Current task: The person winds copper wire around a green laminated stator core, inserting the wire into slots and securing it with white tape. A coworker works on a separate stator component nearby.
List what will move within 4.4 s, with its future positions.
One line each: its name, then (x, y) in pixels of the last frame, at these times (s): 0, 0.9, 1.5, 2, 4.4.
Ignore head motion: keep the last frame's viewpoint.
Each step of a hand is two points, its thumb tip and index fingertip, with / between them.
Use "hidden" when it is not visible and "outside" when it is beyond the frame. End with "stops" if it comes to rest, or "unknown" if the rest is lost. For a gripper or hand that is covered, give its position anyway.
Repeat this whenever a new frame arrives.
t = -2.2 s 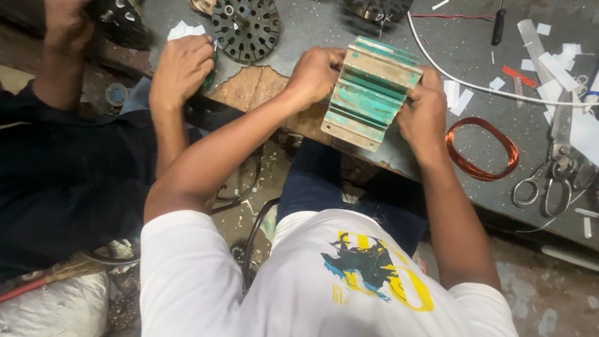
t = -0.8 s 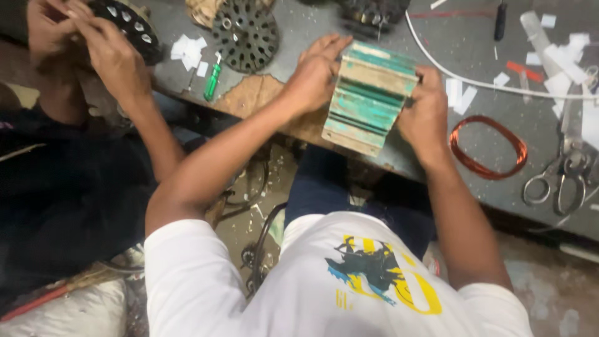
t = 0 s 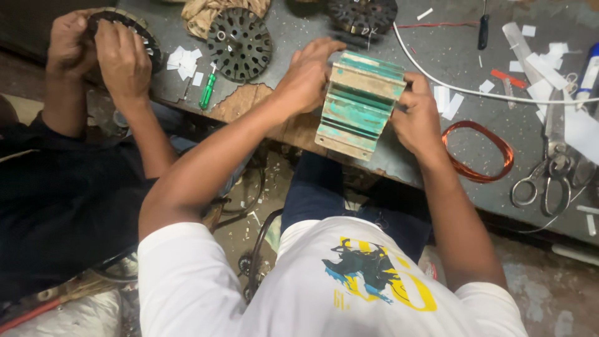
green finned stator housing: (360, 104) (354, 110) (356, 106) (347, 111) (366, 122)
left hand: (334, 93)/(344, 78) (335, 96)/(343, 76) (338, 94)/(333, 91) (317, 87)/(325, 86) (445, 84)/(428, 63)
right hand: (379, 108)/(377, 93) (376, 111)/(377, 97) (373, 107)/(379, 95) (375, 118)/(378, 103) (473, 109)/(480, 92)

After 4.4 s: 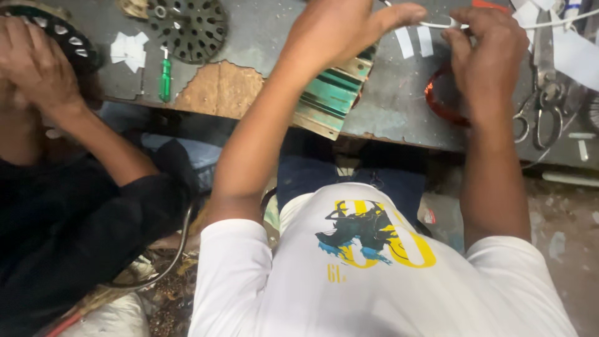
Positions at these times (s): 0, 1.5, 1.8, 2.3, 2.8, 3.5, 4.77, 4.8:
green finned stator housing: (335, 92) (335, 92) (335, 92) (333, 72) (324, 75) (323, 78) (344, 75) (342, 73)
left hand: (415, 20)/outside outside outside/(401, 1) (287, 51)/(307, 19) (274, 50)/(276, 28) (279, 55)/(282, 35) (333, 38)/(335, 14) (333, 39)/(335, 14)
right hand: (451, 39)/(455, 18) outside outside/(435, 5) (387, 83)/(389, 78) (378, 88)/(382, 94) (374, 81)/(377, 83) (373, 81)/(377, 71) (372, 82)/(377, 71)

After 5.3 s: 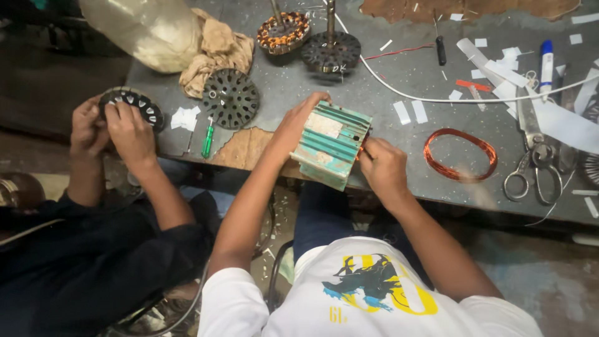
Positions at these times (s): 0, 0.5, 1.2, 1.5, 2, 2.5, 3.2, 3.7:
left hand: (322, 119)/(325, 98) (322, 131)/(325, 102) (319, 131)/(326, 105) (322, 130)/(324, 103) (318, 131)/(324, 106) (308, 134)/(305, 111) (307, 139)/(312, 131) (307, 135)/(310, 130)
right hand: (358, 149)/(361, 143) (362, 145)/(385, 113) (359, 154)/(364, 148) (355, 152)/(362, 154) (357, 144)/(376, 130) (360, 155)/(380, 125) (367, 193)/(369, 190) (412, 187)/(408, 177)

